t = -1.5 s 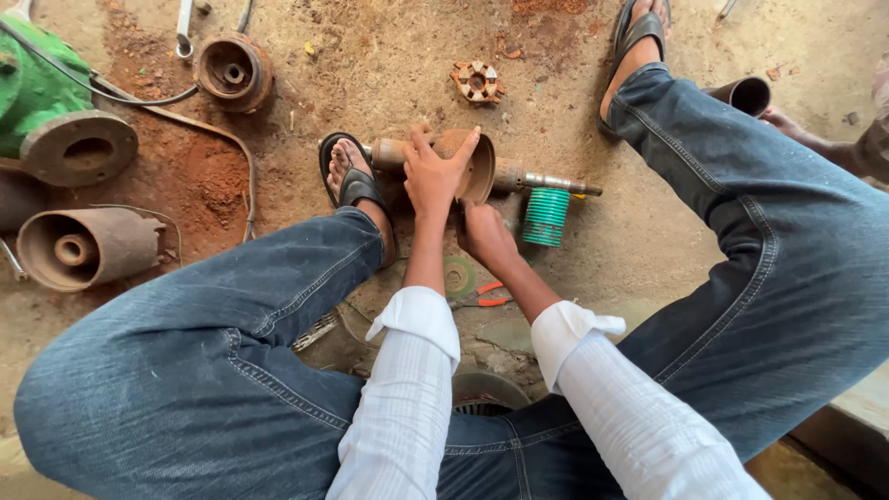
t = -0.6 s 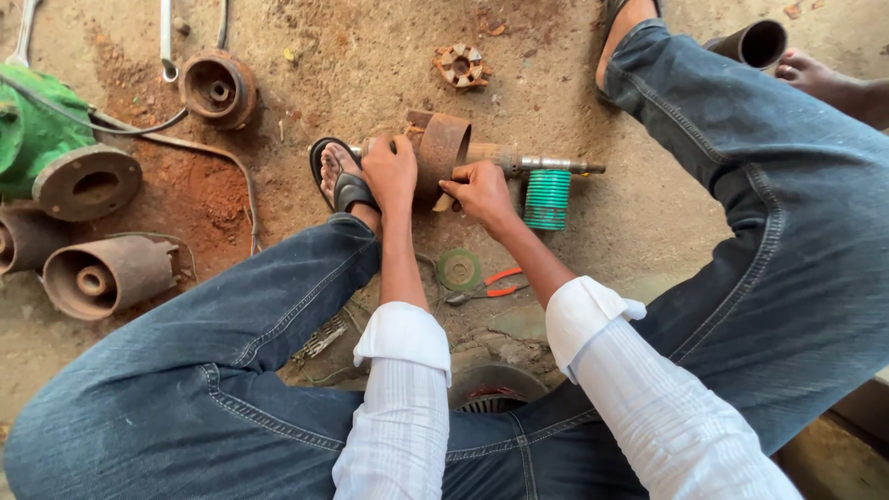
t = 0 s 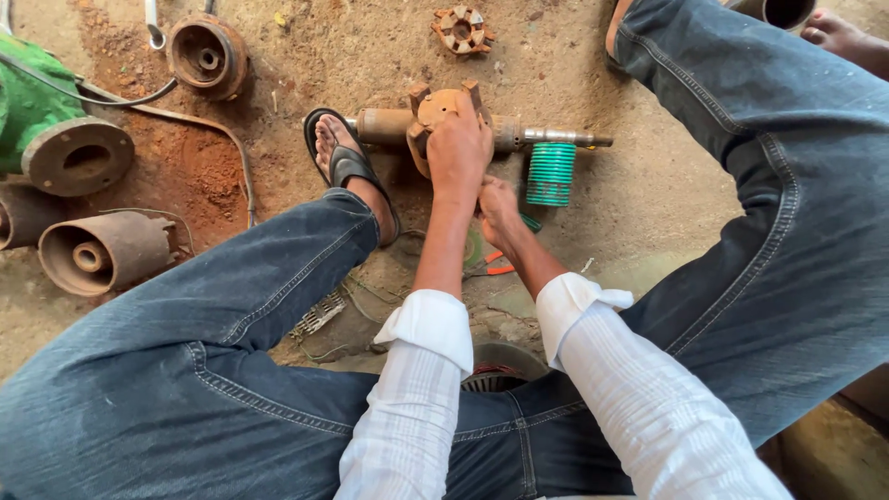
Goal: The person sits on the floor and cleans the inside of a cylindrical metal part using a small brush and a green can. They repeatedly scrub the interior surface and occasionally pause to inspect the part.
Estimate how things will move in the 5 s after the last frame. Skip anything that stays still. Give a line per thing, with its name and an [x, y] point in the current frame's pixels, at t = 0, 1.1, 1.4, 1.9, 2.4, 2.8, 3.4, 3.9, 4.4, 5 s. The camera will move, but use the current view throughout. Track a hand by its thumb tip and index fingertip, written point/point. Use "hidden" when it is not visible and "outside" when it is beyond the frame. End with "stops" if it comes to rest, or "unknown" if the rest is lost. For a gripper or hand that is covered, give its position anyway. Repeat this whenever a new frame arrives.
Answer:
rusty cylindrical metal cup: [447, 132] [476, 113] [474, 138] [463, 127] [442, 144] [453, 133] [442, 139] [433, 130] [436, 120] [437, 118]
small brown abrasive scrubber: hidden hidden hidden [432, 188] [415, 194] [430, 169] [467, 138] [454, 129] hidden hidden
left hand: [480, 116]/[463, 110] [485, 110]/[477, 77] [479, 133]/[472, 123] [439, 100]/[421, 83] [382, 111]/[386, 122] [412, 106]/[389, 105] [448, 109]/[412, 98] [431, 94]/[400, 87] [443, 92]/[408, 86] [454, 102]/[421, 85]
right hand: [473, 182]/[463, 178] [431, 177]/[429, 170] [450, 192]/[450, 191] [448, 166]/[450, 186] [425, 161]/[441, 175] [428, 148]/[446, 160] [463, 142]/[470, 126] [462, 141]/[453, 126] [459, 156]/[465, 156] [459, 156]/[461, 146]

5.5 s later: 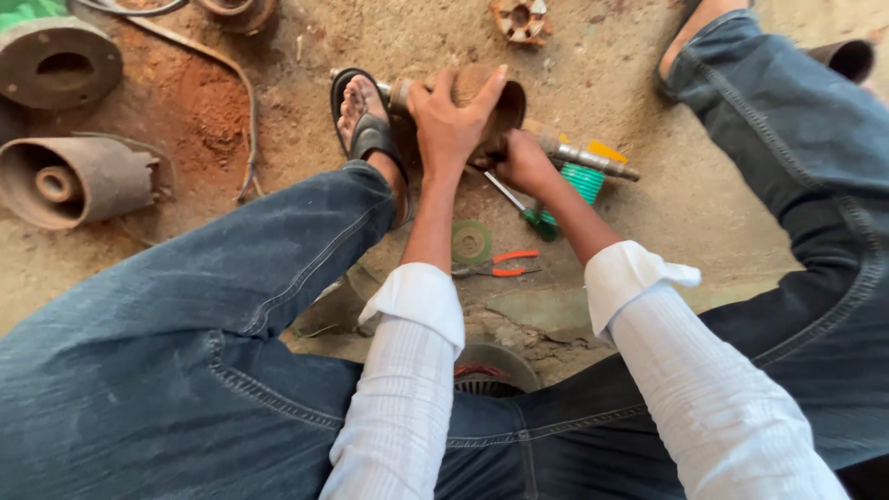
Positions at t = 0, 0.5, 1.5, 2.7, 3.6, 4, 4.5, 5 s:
left hand: [500, 85]/[458, 73] [501, 85]/[460, 71] [500, 91]/[462, 81] [516, 97]/[479, 75] [504, 89]/[464, 76] [504, 95]/[463, 81] [504, 94]/[467, 80] [497, 92]/[460, 82]
right hand: [494, 163]/[488, 149] [506, 149]/[509, 151] [498, 157]/[501, 153] [508, 152]/[510, 156] [505, 163]/[508, 160] [506, 162]/[508, 160] [506, 165]/[511, 160] [494, 158]/[496, 151]

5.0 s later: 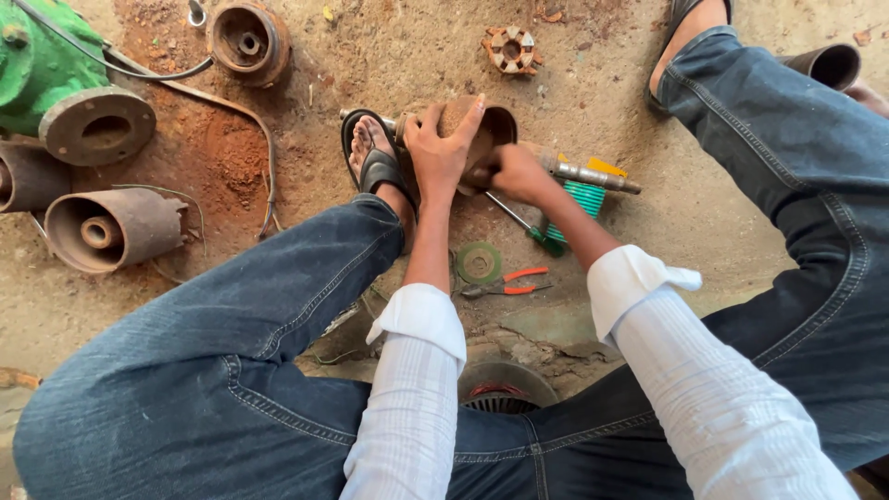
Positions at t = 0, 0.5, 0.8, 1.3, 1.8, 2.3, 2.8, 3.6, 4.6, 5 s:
small brown abrasive scrubber: [485, 169] [509, 145] [518, 140] [508, 144] hidden hidden hidden hidden hidden hidden
left hand: [478, 112]/[445, 106] [436, 101]/[428, 110] [433, 100]/[427, 109] [474, 109]/[439, 111] [481, 108]/[440, 107] [505, 119]/[459, 112] [493, 112]/[449, 105] [508, 126]/[463, 110] [487, 131]/[441, 112] [480, 126]/[436, 113]
right hand: [485, 173]/[487, 167] [518, 138]/[513, 143] [527, 135]/[521, 138] [514, 138]/[515, 133] [486, 183]/[485, 175] [486, 178]/[480, 159] [481, 179]/[471, 163] [485, 172]/[483, 169] [476, 178]/[477, 177] [483, 175]/[481, 164]

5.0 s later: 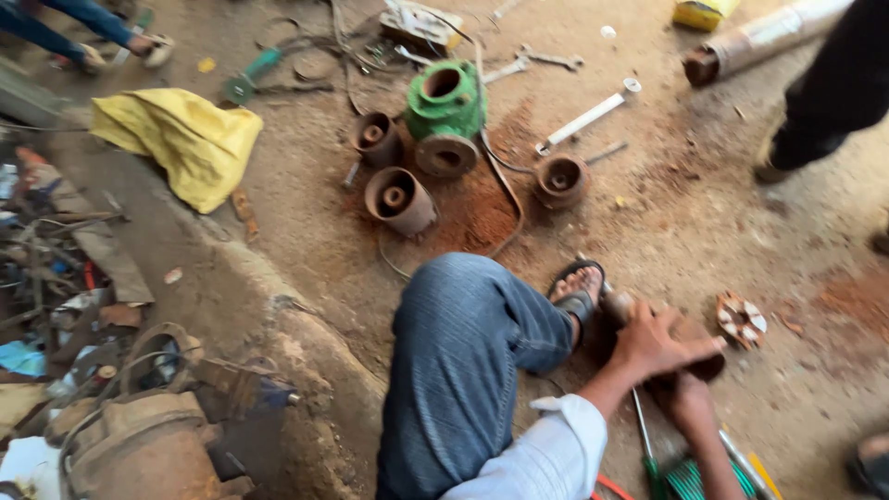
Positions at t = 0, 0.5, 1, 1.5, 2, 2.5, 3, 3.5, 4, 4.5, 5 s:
rusty cylindrical metal cup: [690, 353] [684, 356] [686, 360] [682, 361] [685, 405] [698, 406] [699, 381] [696, 380] [690, 376] [674, 378] [717, 349]
small brown abrasive scrubber: hidden hidden hidden hidden hidden hidden [727, 422] [717, 414] [712, 411] hidden hidden
left hand: [717, 353]/[674, 317] [709, 338]/[663, 312] [712, 338]/[665, 312] [702, 333]/[657, 311] [741, 411]/[706, 372] [742, 415]/[714, 371] [722, 356]/[698, 345] [724, 357]/[701, 331] [697, 337]/[678, 331] [657, 334]/[636, 354] [711, 329]/[687, 327]
right hand: [664, 389]/[667, 380] [665, 384]/[666, 375] [660, 362]/[659, 351] [675, 361]/[680, 349] [666, 377]/[669, 369] [680, 411]/[678, 410] [755, 404]/[745, 402] [745, 386]/[730, 386] [737, 377]/[726, 377] [723, 371]/[710, 370] [733, 402]/[740, 406]

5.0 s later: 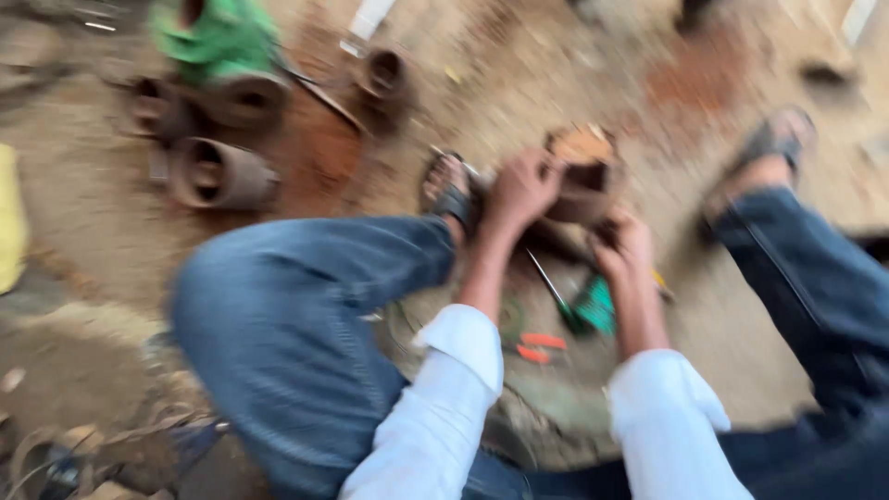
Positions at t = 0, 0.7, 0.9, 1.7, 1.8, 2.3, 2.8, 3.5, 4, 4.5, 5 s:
rusty cylindrical metal cup: [579, 178] [570, 195] [565, 213] [549, 234] [551, 230] [571, 219] [584, 217] [586, 216] [587, 212] [585, 215] [574, 226]
small brown abrasive scrubber: hidden [596, 229] hidden hidden hidden [595, 207] [599, 208] [599, 222] [583, 230] stops
left hand: [562, 164]/[545, 171] [547, 163]/[528, 184] [533, 186]/[525, 209] [517, 194]/[511, 204] [534, 189]/[526, 200] [567, 201]/[538, 187] [574, 191]/[555, 178] [594, 209]/[551, 179] [595, 206]/[551, 177] [594, 211]/[549, 180] [578, 227]/[537, 186]
right hand: [610, 217]/[616, 218] [612, 204]/[611, 204] [604, 206]/[606, 207] [564, 219]/[567, 233] [568, 212]/[570, 225] [588, 190]/[592, 207] [613, 191]/[600, 199] [609, 216]/[609, 213] [581, 218]/[576, 229] [586, 215]/[578, 228] [614, 202]/[594, 207]

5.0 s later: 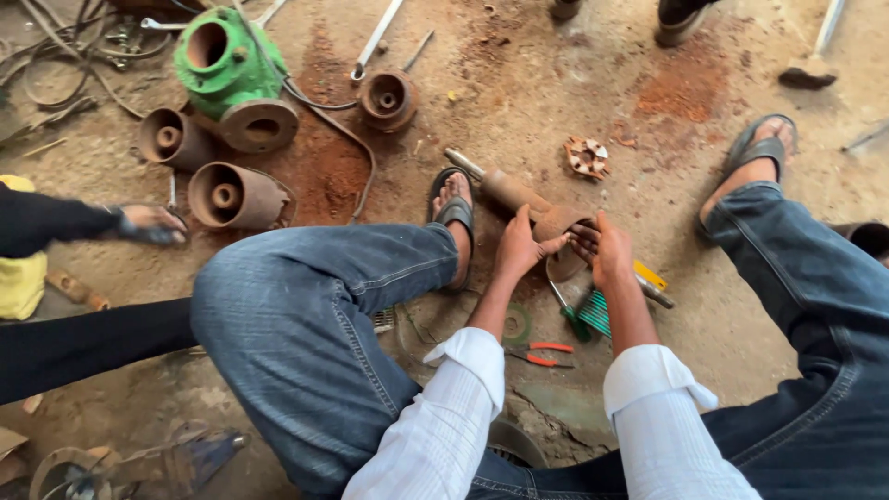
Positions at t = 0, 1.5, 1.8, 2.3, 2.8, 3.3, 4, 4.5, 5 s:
green ribbed can: [600, 311] [666, 163] [627, 91] [625, 82] [672, 175] [626, 305] [613, 316] [625, 299] [646, 303]
left hand: [567, 240]/[525, 205] [571, 224]/[527, 200] [570, 224]/[528, 204] [573, 221]/[531, 201] [576, 225]/[532, 202] [579, 228]/[526, 201] [577, 222]/[526, 199] [577, 219]/[525, 198] [568, 227]/[523, 208]
right hand: [601, 214]/[583, 221] [643, 189]/[683, 177] [608, 136]/[658, 130] [639, 131]/[690, 97] [652, 190]/[695, 177] [625, 313]/[649, 299] [628, 328]/[648, 319] [641, 289]/[660, 282] [571, 249]/[584, 231]

